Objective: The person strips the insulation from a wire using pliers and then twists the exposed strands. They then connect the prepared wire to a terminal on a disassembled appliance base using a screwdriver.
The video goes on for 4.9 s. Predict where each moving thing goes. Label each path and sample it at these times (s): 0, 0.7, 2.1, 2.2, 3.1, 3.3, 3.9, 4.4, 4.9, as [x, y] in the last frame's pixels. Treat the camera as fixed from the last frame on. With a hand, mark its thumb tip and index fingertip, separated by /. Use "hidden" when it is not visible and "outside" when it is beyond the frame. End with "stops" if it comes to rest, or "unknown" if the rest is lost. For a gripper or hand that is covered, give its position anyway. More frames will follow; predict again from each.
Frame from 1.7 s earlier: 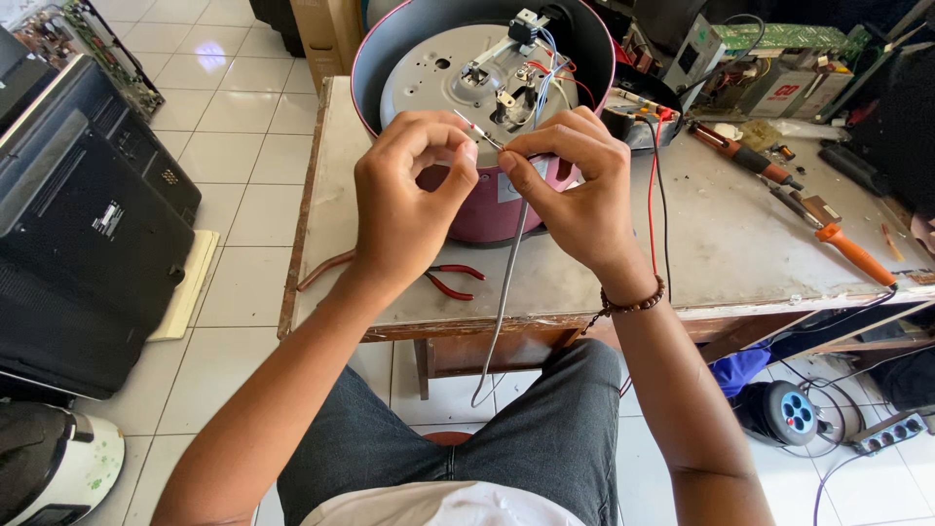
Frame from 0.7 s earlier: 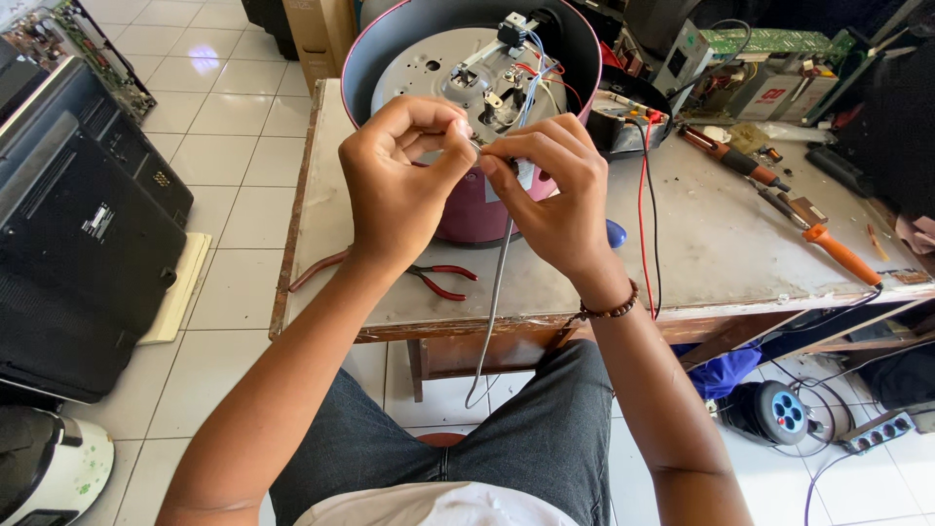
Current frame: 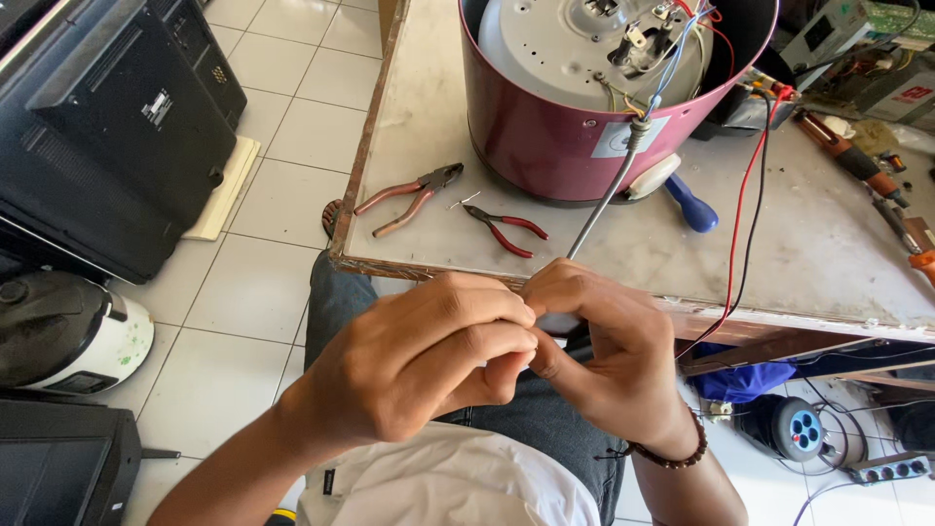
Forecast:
small thermal fuse with wire leads: [575, 198] [528, 327] [485, 341] [485, 342] [486, 323] [485, 322] [411, 289] [413, 314] [440, 316]
left hand: [524, 355]/[522, 335] [491, 379]/[503, 353] [475, 358]/[467, 343] [475, 358]/[461, 345] [467, 371]/[470, 364] [468, 369]/[467, 365] [432, 322]/[436, 325] [437, 320]/[432, 329] [461, 329]/[456, 330]
right hand: [522, 343]/[522, 327] [546, 341]/[537, 317] [513, 354]/[487, 332] [502, 353]/[496, 350] [482, 326]/[470, 288] [477, 327]/[464, 286] [503, 302]/[486, 285] [451, 338]/[457, 329] [461, 327]/[474, 336]

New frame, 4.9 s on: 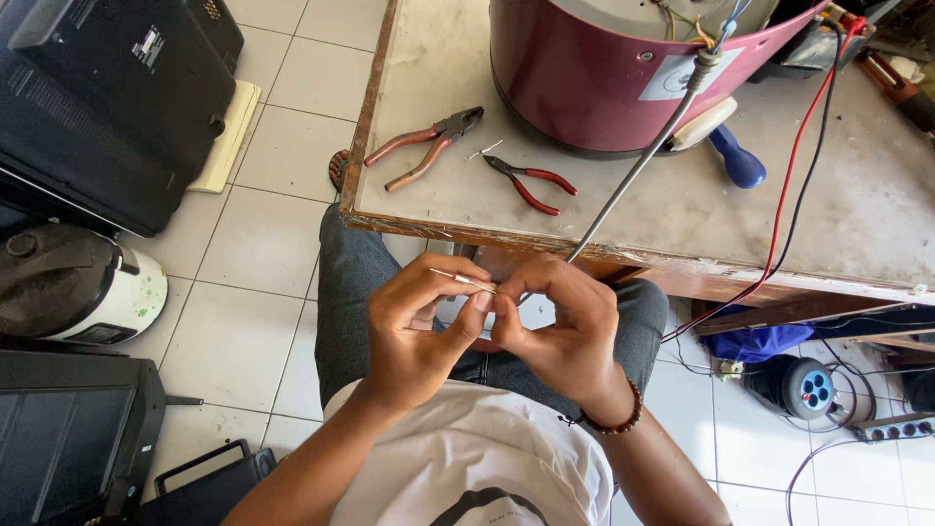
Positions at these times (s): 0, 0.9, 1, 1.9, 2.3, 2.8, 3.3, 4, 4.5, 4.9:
small thermal fuse with wire leads: [465, 279] [447, 307] [431, 305] [412, 322] [407, 312] [433, 310] [443, 324] [455, 348] [483, 343] [485, 354]
small red-handled cutters: [526, 178] [526, 178] [526, 178] [522, 181] [535, 202] [523, 325] [529, 314] [513, 326] [508, 337] [520, 345]
left hand: [488, 293]/[482, 295] [482, 314]/[484, 314] [458, 314]/[464, 317] [440, 326]/[449, 330] [437, 316]/[450, 316] [454, 317]/[458, 319] [462, 328]/[467, 327] [475, 348]/[469, 332] [482, 363]/[476, 335] [486, 362]/[482, 348]
right hand: [488, 291]/[502, 301] [503, 307]/[505, 318] [530, 263]/[518, 256] [536, 206]/[557, 191] [516, 219]/[509, 209] [518, 337]/[483, 303] [534, 311]/[509, 284] [546, 318]/[512, 287] [530, 341]/[513, 317] [521, 361]/[547, 333]

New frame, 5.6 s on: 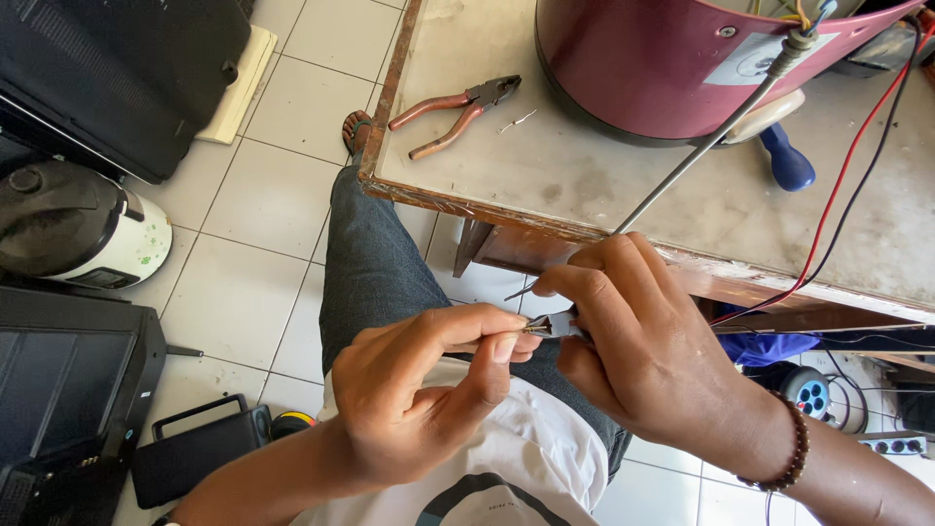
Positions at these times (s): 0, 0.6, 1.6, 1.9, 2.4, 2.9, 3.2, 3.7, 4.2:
small thermal fuse with wire leads: [504, 332] [507, 335] [453, 294] [451, 316] [419, 266] [347, 269] [353, 263] [371, 286] [404, 335]
small red-handled cutters: [564, 324] [570, 334] [587, 200] [552, 169] [547, 169] stops
large orange-handled combination pliers: [462, 110] [462, 110] [462, 110] [462, 110] [462, 110] [425, 87] [434, 95] [493, 289] [532, 348]
left hand: [501, 336]/[513, 321] [505, 340]/[516, 324] [475, 302]/[490, 318] [455, 311]/[463, 329] [405, 264]/[435, 269] [380, 269]/[401, 275] [368, 264]/[402, 268] [389, 296]/[416, 292] [420, 348]/[428, 361]
right hand: [575, 318]/[547, 290] [571, 328]/[581, 316] [571, 204]/[578, 190] [542, 180]/[577, 168] [485, 172]/[495, 160] [457, 131]/[470, 88] [462, 101]/[477, 123] [542, 350]/[467, 283] [589, 365]/[518, 327]

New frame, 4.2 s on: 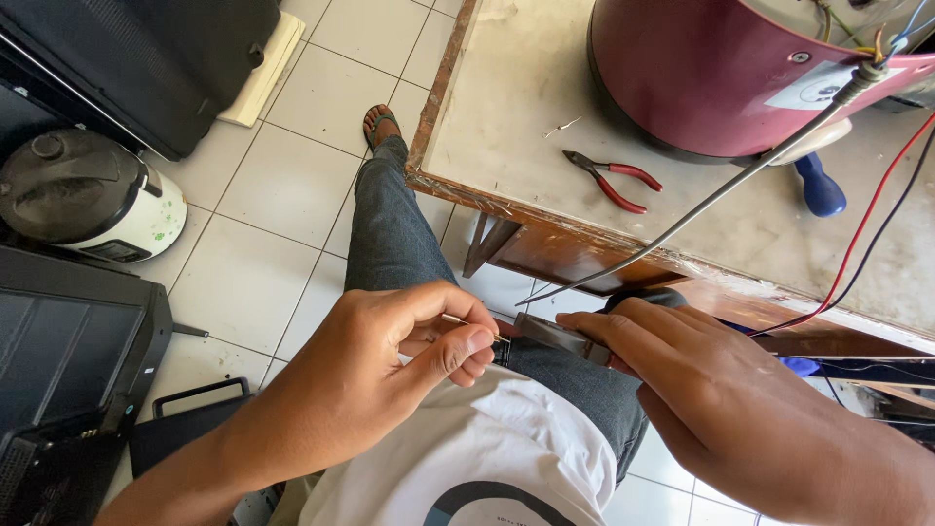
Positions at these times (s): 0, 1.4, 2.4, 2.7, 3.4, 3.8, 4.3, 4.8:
small thermal fuse with wire leads: [465, 324] [460, 317] [483, 294] [482, 297] [482, 309] [493, 337] [495, 327] [512, 318]
large orange-handled combination pliers: [584, 346] [569, 360] [582, 348] [579, 347] [612, 305] [612, 322] [606, 331] [616, 322]
left hand: [484, 338]/[484, 351] [484, 332]/[479, 349] [516, 311]/[523, 300] [508, 315]/[520, 298] [507, 320]/[522, 316] [536, 364]/[541, 322] [537, 361]/[535, 314] [528, 351]/[528, 280]
right hand: [631, 369]/[562, 326] [575, 388]/[605, 387] [552, 355]/[578, 370] [569, 359]/[592, 375] [555, 342]/[541, 352] [549, 361]/[557, 372] [549, 368]/[560, 379] [548, 359]/[567, 377]

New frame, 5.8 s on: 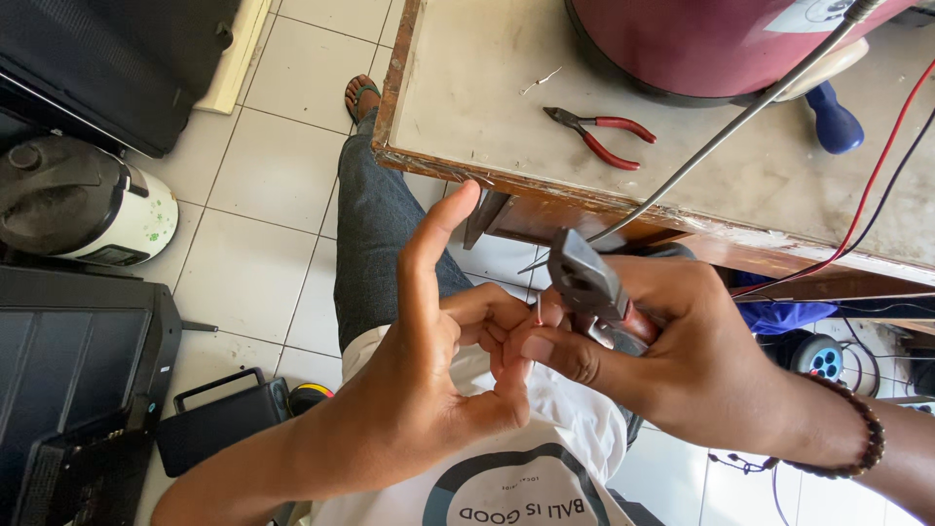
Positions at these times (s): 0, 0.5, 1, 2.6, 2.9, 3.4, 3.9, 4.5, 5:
small thermal fuse with wire leads: [538, 321] [575, 289] [590, 297] hidden hidden [457, 232] [497, 223] [496, 295] [513, 326]
small red-handled cutters: [598, 131] [598, 131] [598, 131] [598, 131] [598, 131] [598, 131] [605, 113] [646, 244] [621, 341]
large orange-handled combination pliers: [598, 297] [656, 266] [694, 275] [774, 186] [544, 71] [502, 73] [522, 85] stops
left hand: [538, 362]/[476, 197] [538, 351]/[524, 268] [540, 343]/[539, 344] [415, 207]/[416, 193] [417, 201]/[432, 179] [447, 245]/[453, 224] [492, 243]/[497, 212] [509, 292]/[516, 299] [541, 323]/[522, 315]
right hand: [528, 346]/[553, 346] [563, 311]/[568, 310] [581, 316]/[635, 353] [757, 245]/[701, 290] [549, 111]/[543, 48] [498, 103]/[516, 59] [597, 154]/[615, 127] [599, 272]/[567, 290] [569, 368]/[560, 372]

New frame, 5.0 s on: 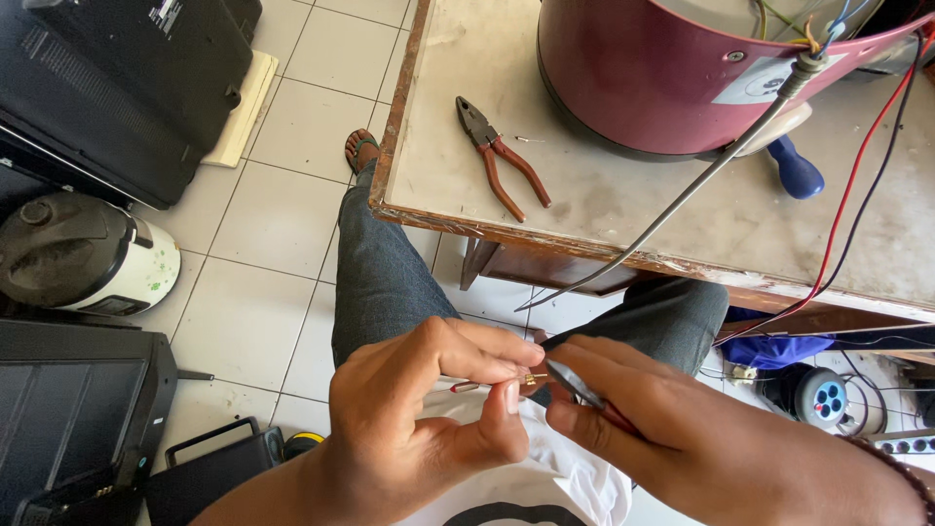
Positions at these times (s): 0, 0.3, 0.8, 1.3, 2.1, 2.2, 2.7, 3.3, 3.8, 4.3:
small thermal fuse with wire leads: [489, 383] [484, 371] [490, 386] [505, 403] [522, 400] [525, 398] [520, 412] [525, 392] [533, 414] [550, 460]
small red-handled cutters: [587, 394] [584, 403] [582, 405] [590, 414] [592, 413] [593, 412] [596, 423] [603, 414] [617, 434] [611, 466]
left hand: [515, 379]/[497, 372] [512, 370]/[486, 364] [521, 385]/[501, 383] [529, 406]/[511, 399] [531, 412]/[508, 403] [530, 409]/[506, 403] [532, 419]/[506, 412] [522, 407]/[502, 396] [532, 432]/[510, 423] [533, 473]/[518, 476]
right hand: [548, 418]/[543, 420] [542, 416]/[559, 423] [538, 416]/[563, 429] [542, 429]/[570, 451] [545, 431]/[602, 450] [548, 427]/[601, 442] [541, 437]/[565, 460] [555, 419]/[535, 411] [570, 449]/[540, 466] [585, 503]/outside

